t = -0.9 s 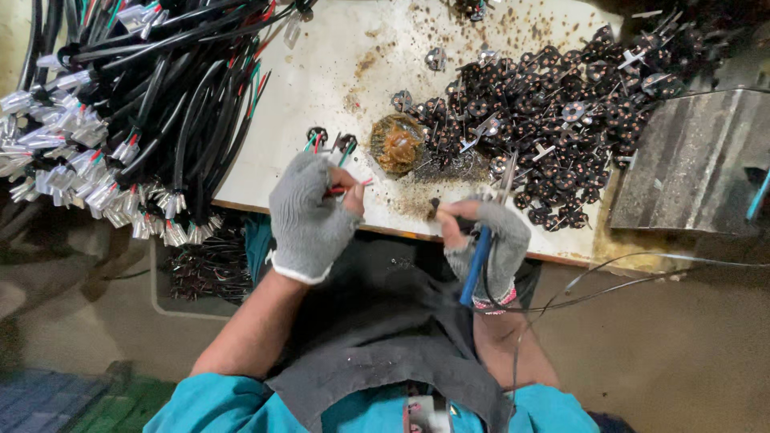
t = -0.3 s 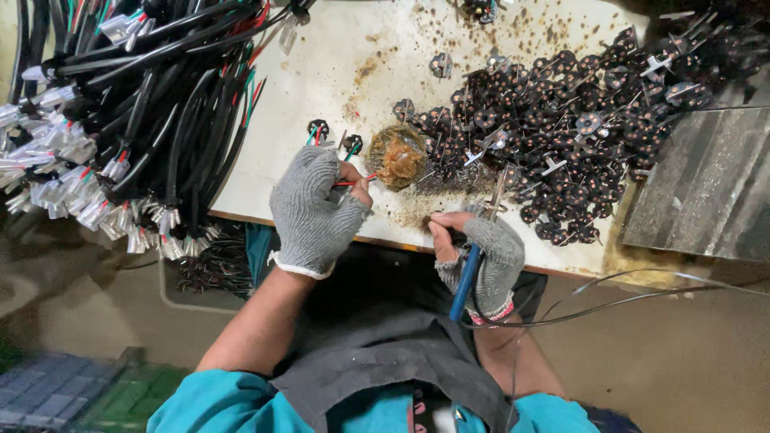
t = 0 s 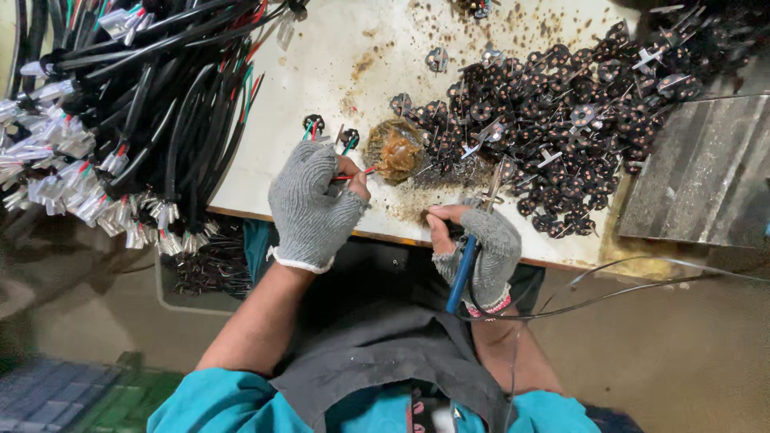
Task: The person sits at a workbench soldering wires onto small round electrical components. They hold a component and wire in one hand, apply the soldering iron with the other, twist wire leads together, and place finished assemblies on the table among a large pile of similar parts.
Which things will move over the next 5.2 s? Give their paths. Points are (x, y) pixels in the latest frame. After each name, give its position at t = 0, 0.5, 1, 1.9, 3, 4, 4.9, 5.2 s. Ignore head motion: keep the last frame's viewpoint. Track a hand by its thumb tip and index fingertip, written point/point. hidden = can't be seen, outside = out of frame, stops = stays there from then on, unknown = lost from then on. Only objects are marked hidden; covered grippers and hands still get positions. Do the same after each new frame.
blue-handled soldering iron: (472, 244) (460, 252) (444, 243) (441, 245) (453, 298) (454, 299) (473, 279) (569, 244)
cable assembly with two round components: (328, 154) (386, 232) (383, 203) (382, 204) (386, 207) (387, 206) stops
left hand: (361, 178)/(349, 178) (386, 271)/(377, 261) (389, 233)/(382, 224) (395, 226)/(385, 219) (398, 228)/(386, 226) (401, 224)/(384, 225) stops
right hand: (434, 214)/(441, 212) (406, 250)/(433, 241) (414, 227)/(410, 203) (403, 239)/(414, 212) (431, 278)/(426, 258) (434, 278)/(430, 260) (447, 261)/(452, 245) (532, 219)/(548, 206)

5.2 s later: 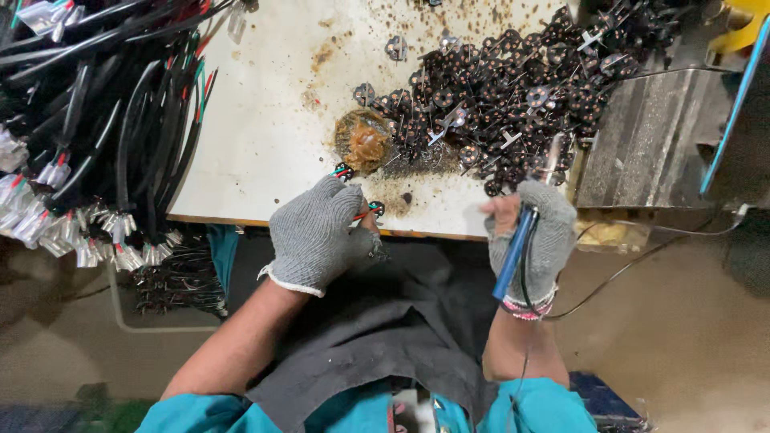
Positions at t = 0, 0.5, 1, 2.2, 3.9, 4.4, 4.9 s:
blue-handled soldering iron: (528, 220) (507, 227) (428, 255) (431, 230) (436, 229) (430, 234) (422, 233)
left hand: (372, 214)/(355, 214) (370, 210)/(356, 212) (367, 212)/(354, 212) (367, 208)/(353, 205) outside (268, 215)/(259, 221) (157, 156)/(139, 149)
right hand: (493, 200)/(506, 186) (458, 204)/(483, 198) (406, 223)/(409, 217) (407, 209)/(410, 200) (420, 213)/(411, 206) (405, 220)/(407, 217) (388, 216)/(405, 215)

